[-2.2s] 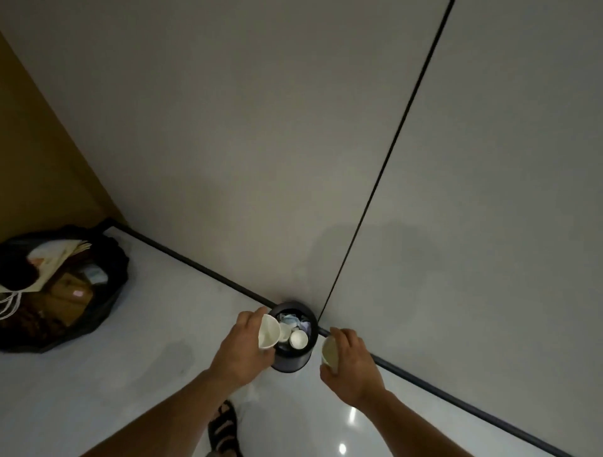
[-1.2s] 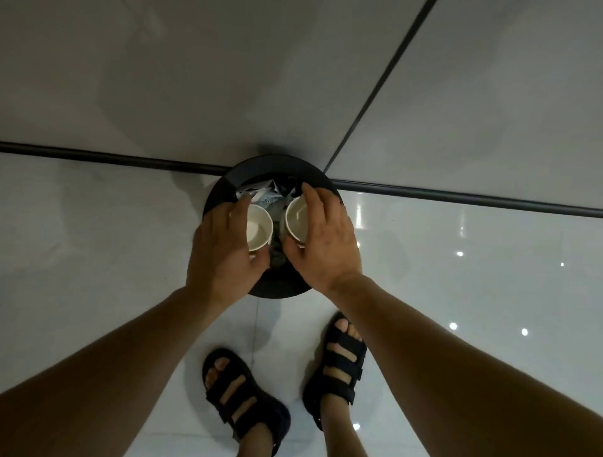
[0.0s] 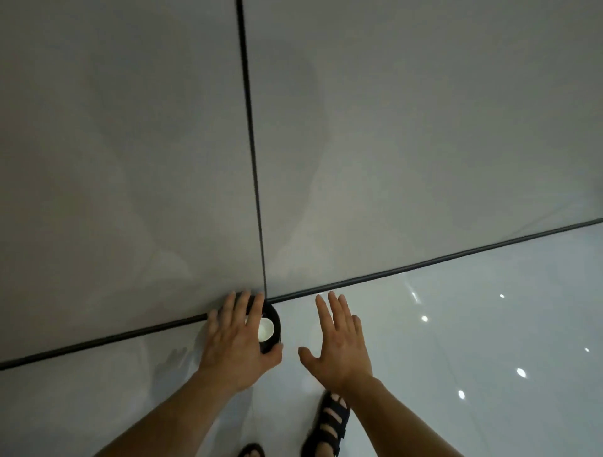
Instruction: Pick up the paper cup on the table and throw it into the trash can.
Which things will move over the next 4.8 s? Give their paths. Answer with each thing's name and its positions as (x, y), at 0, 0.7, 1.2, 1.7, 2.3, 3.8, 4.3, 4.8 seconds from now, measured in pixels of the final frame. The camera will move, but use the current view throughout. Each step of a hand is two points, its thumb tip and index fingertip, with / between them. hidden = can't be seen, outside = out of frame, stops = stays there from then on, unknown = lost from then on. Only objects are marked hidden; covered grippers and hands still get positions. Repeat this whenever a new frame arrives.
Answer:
left hand: (282, 342)/(258, 289) outside outside unknown
right hand: (298, 343)/(322, 292) outside unknown

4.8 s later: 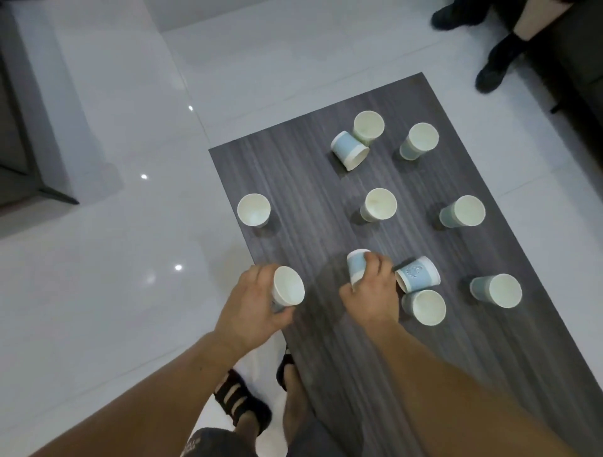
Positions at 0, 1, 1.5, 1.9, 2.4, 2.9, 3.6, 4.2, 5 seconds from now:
white and blue paper cup: (286, 287) hidden hidden hidden hidden hidden hidden outside outside
white and blue paper cup: (358, 266) hidden hidden hidden hidden hidden hidden outside outside

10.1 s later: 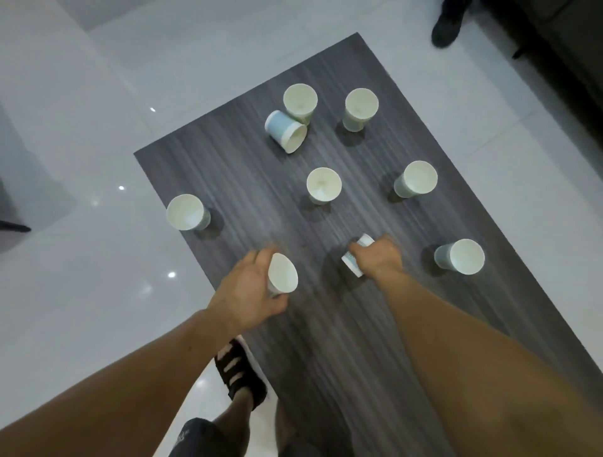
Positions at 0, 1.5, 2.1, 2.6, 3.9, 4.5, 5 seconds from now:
white and blue paper cup: (281, 274) hidden hidden hidden hidden outside outside
white and blue paper cup: (358, 256) hidden hidden hidden hidden outside outside

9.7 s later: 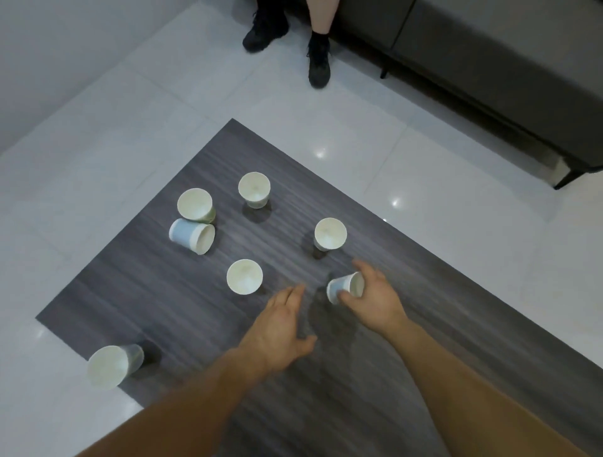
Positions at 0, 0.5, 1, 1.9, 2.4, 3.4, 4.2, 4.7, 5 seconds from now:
white and blue paper cup: (345, 287) (275, 286) (206, 332) hidden hidden hidden hidden hidden hidden
white and blue paper cup: (330, 235) (323, 233) (299, 301) hidden hidden hidden hidden hidden hidden
left hand: (317, 334)/(303, 278) (288, 304)/(270, 263) (223, 351)/(194, 298) unknown
right hand: (340, 292)/(354, 261) (305, 240)/(318, 201) (292, 317)/(291, 283) unknown

